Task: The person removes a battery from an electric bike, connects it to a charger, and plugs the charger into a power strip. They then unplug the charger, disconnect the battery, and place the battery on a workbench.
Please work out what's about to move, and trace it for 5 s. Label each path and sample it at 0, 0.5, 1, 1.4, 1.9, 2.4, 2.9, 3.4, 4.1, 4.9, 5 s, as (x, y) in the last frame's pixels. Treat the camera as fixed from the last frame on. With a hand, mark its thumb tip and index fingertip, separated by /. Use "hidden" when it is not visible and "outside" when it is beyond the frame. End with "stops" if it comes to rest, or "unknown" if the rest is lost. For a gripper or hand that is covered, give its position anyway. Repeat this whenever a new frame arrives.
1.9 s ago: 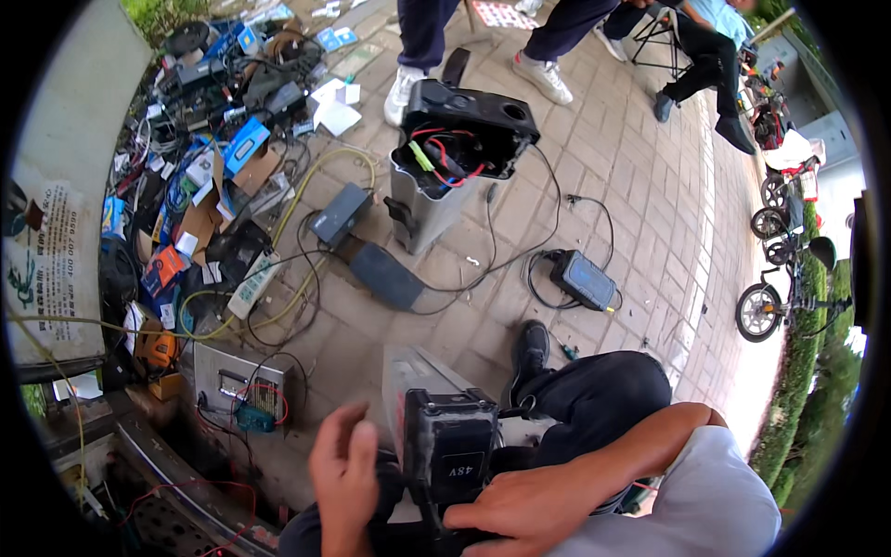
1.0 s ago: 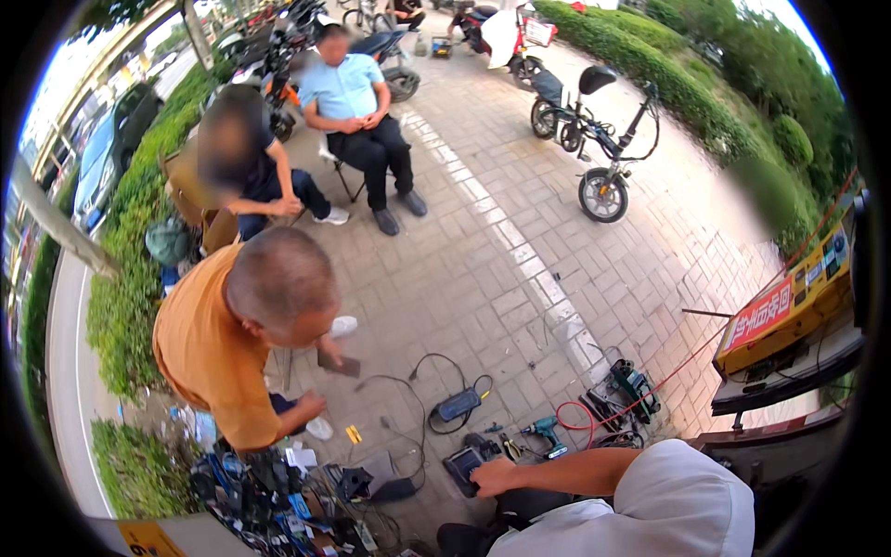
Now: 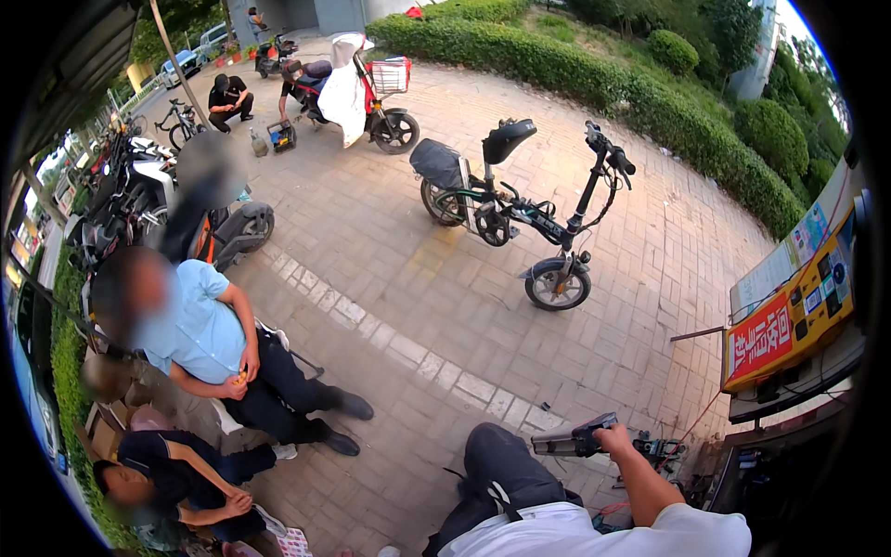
silver 48V battery pack with black handle: (574, 440) (502, 329) (458, 248) (453, 227) (444, 221) (444, 221) (445, 223) (445, 225) (444, 230) stops
left hand: (343, 541)/(350, 546) (320, 433)/(320, 438) (305, 192)/(303, 196) (379, 187)/(375, 192) (429, 232)/(428, 233) (426, 225)/(425, 232) (436, 222)/(438, 225) stops
right hand: (594, 433)/(598, 434) (519, 339)/(522, 342) (460, 254)/(465, 263) (433, 228)/(437, 235) (414, 210)/(416, 214) (418, 211)/(421, 213) (418, 212)/(421, 215) (417, 214)/(420, 218) (418, 222)/(420, 224) stops

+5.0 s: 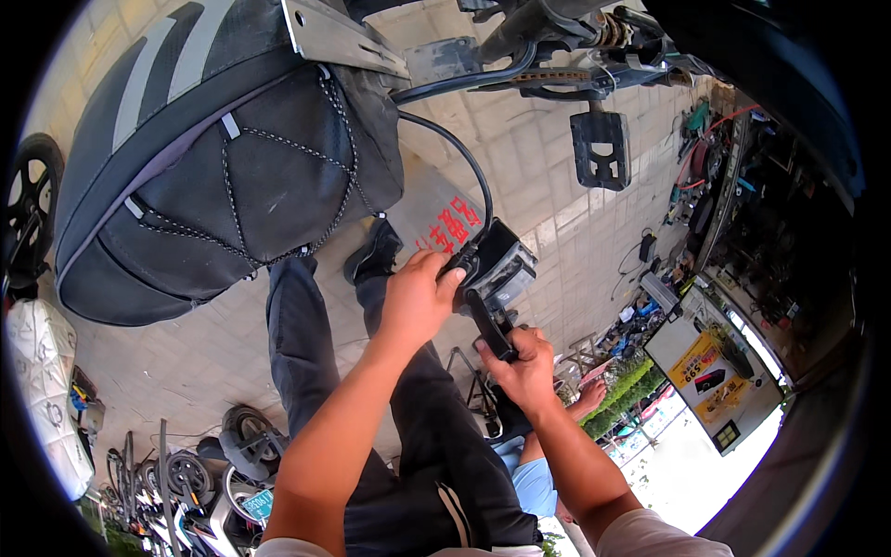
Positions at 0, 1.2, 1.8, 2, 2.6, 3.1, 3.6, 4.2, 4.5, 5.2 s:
silver 48V battery pack with black handle: (471, 244) (468, 240) (459, 248) (452, 244) (445, 232) (461, 247) stops
black bike power cable with plug: (479, 174) (484, 163) (462, 183) stops
left hand: (461, 272)/(446, 262) (444, 258)/(435, 247) (444, 265)/(380, 242) (444, 278)/(364, 250) (424, 287)/(354, 263) (434, 245)/(390, 251) (340, 395)/(323, 407) (339, 450)/(319, 445) (360, 475)/(333, 447) (321, 455)/(287, 417)
right hand: (481, 347)/(506, 357) (469, 345)/(498, 358) (486, 286)/(487, 282) (446, 276)/(444, 270) (438, 285)/(441, 271) (498, 243)/(492, 241) (454, 222)/(431, 234) (451, 247)/(453, 239) (437, 300)/(450, 276) (504, 370)/(503, 346)

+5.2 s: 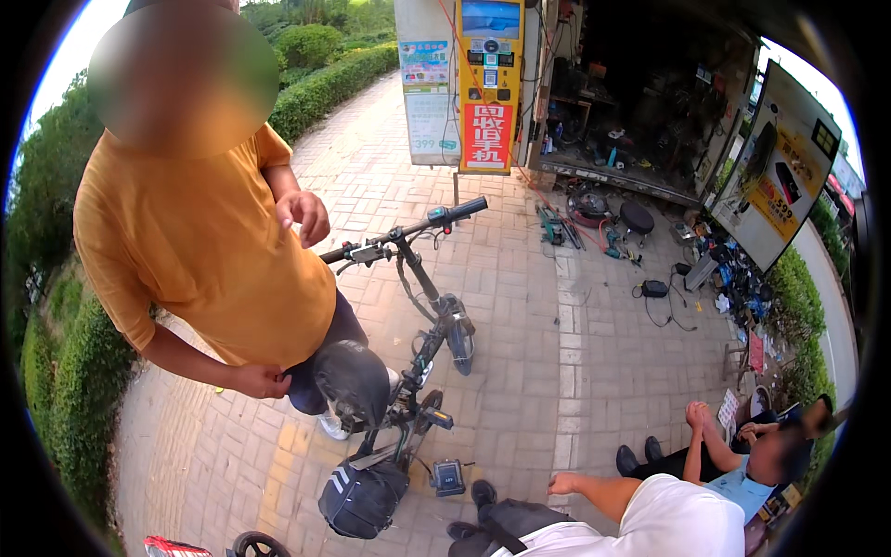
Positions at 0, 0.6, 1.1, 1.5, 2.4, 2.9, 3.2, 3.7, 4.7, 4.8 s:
left hand: outside (431, 546)/(438, 551) (438, 506)/(437, 514) (453, 493)/(446, 499) (458, 495)/(453, 495) (459, 496)/(454, 496) (464, 499)/(459, 498) (458, 500)/(453, 499) (454, 492)/(448, 492) (454, 492)/(448, 493)
right hand: (541, 495)/(543, 487) (502, 233)/(499, 216) (484, 248)/(490, 243) (452, 256)/(453, 256) (433, 256)/(434, 244) (445, 251)/(441, 240) (449, 258)/(444, 242) (446, 267)/(438, 248) (460, 260)/(460, 256) (462, 259)/(462, 256)

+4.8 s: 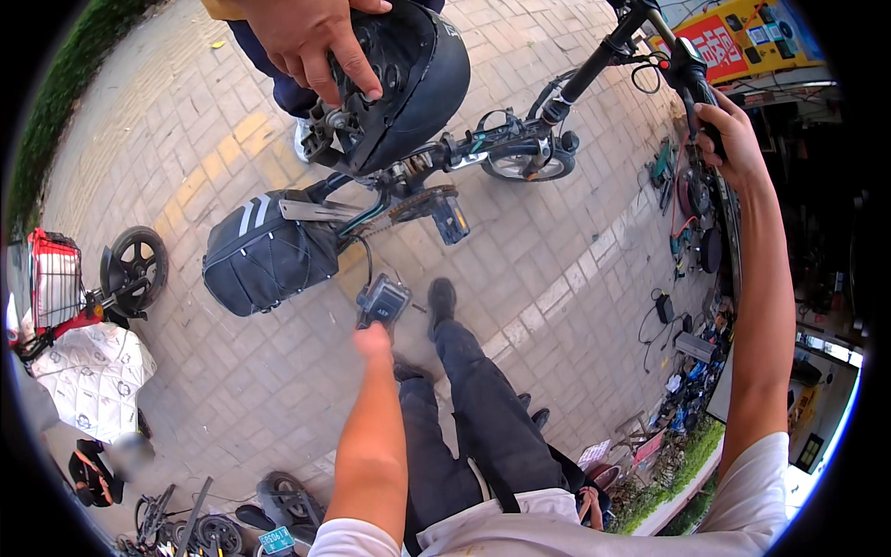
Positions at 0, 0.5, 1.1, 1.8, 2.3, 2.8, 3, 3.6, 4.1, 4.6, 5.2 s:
silver 48V battery pack with black handle: (384, 302) (380, 305) (367, 300) (383, 301) (382, 296) (367, 281) (357, 275) (360, 280) (393, 287) (395, 276) (395, 296)
black folding electric bike: (414, 171) (409, 171) (396, 179) stops
left hand: (375, 322)/(367, 314) (366, 324)/(353, 321) (557, 543)/(585, 523) (360, 301)/(359, 300) (369, 303)/(363, 306) (379, 300)/(371, 309) (380, 301)/(372, 310) (381, 285)/(376, 287) (371, 267)/(369, 278) (370, 267)/(379, 269) (371, 301)/(377, 276)
right hand: (698, 105)/(696, 101) (701, 103)/(696, 98) (692, 186)/(670, 185) (358, 346)/(365, 328) (361, 338)/(372, 324) (366, 337)/(375, 322) (369, 341)/(377, 324) (367, 337)/(373, 321) (375, 314)/(384, 310) (374, 334)/(384, 313) (373, 316)/(427, 298)

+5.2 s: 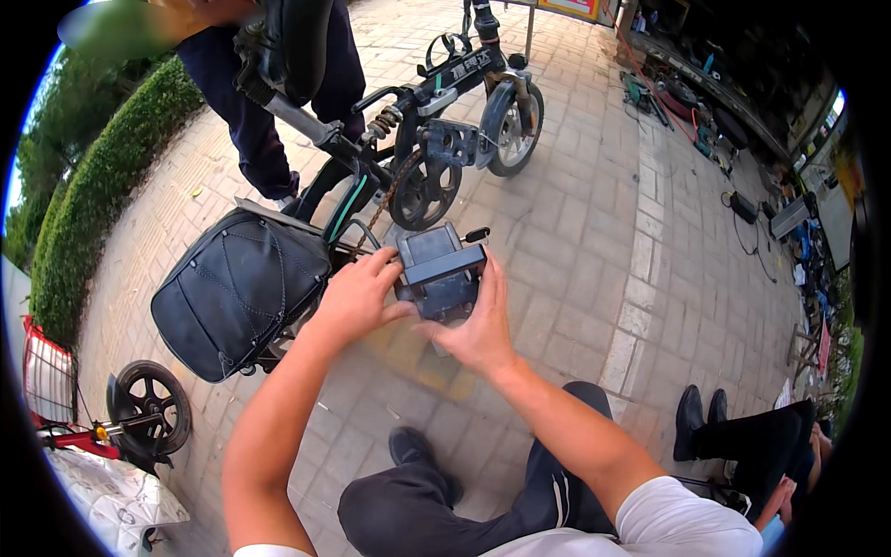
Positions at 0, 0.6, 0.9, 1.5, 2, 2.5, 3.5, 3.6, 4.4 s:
silver 48V battery pack with black handle: (437, 270) (451, 263) (448, 263) (462, 278) (445, 290) (584, 268) (819, 249) (814, 242) (805, 185)
black bike power cable with plug: (366, 231) (368, 242) (369, 244) (365, 278) (365, 278) hidden hidden hidden hidden
left hand: (411, 310)/(402, 263) (418, 313)/(417, 282) (418, 313)/(419, 284) (397, 419)/(384, 354) (462, 346)/(460, 323) (483, 205)/(470, 216) (685, 34)/(682, 39) (685, 37)/(682, 42) (745, 66)/(744, 67)
right hand: (419, 323)/(484, 245) (435, 309)/(500, 238) (432, 311)/(496, 242) (455, 331)/(505, 265) (479, 291)/(463, 311) (606, 276)/(605, 285) (830, 262)/(827, 264) (828, 259)/(825, 262) (817, 187)/(816, 190)

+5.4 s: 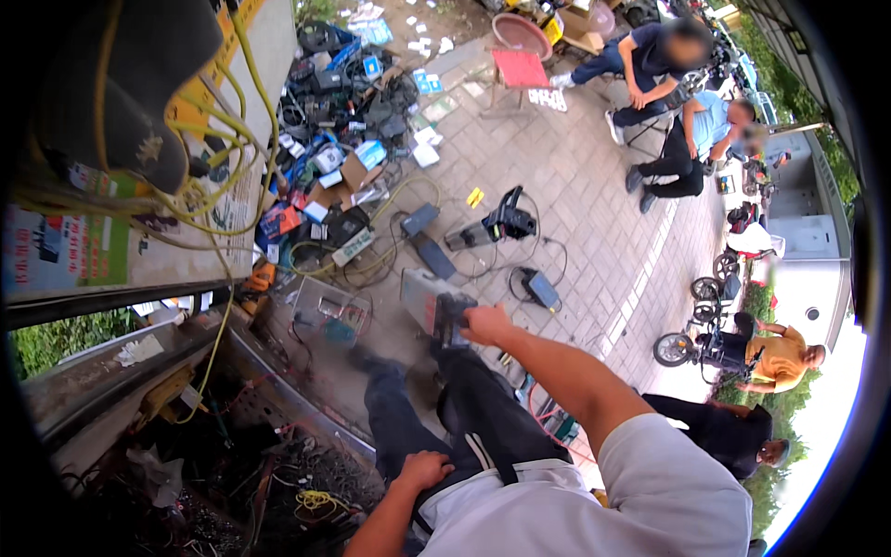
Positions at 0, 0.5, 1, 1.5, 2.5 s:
silver 48V battery pack with black handle: (437, 306) (427, 292) (442, 300) (428, 297) (429, 285)
left hand: (457, 466)/(449, 461) (415, 378)/(409, 374) (393, 332)/(393, 313) (404, 295)/(388, 269) (407, 251)/(413, 246)
right hand: (465, 332)/(470, 324) (432, 309)/(442, 304) (459, 311)/(462, 288) (476, 306)/(480, 291) (445, 328)/(454, 309)

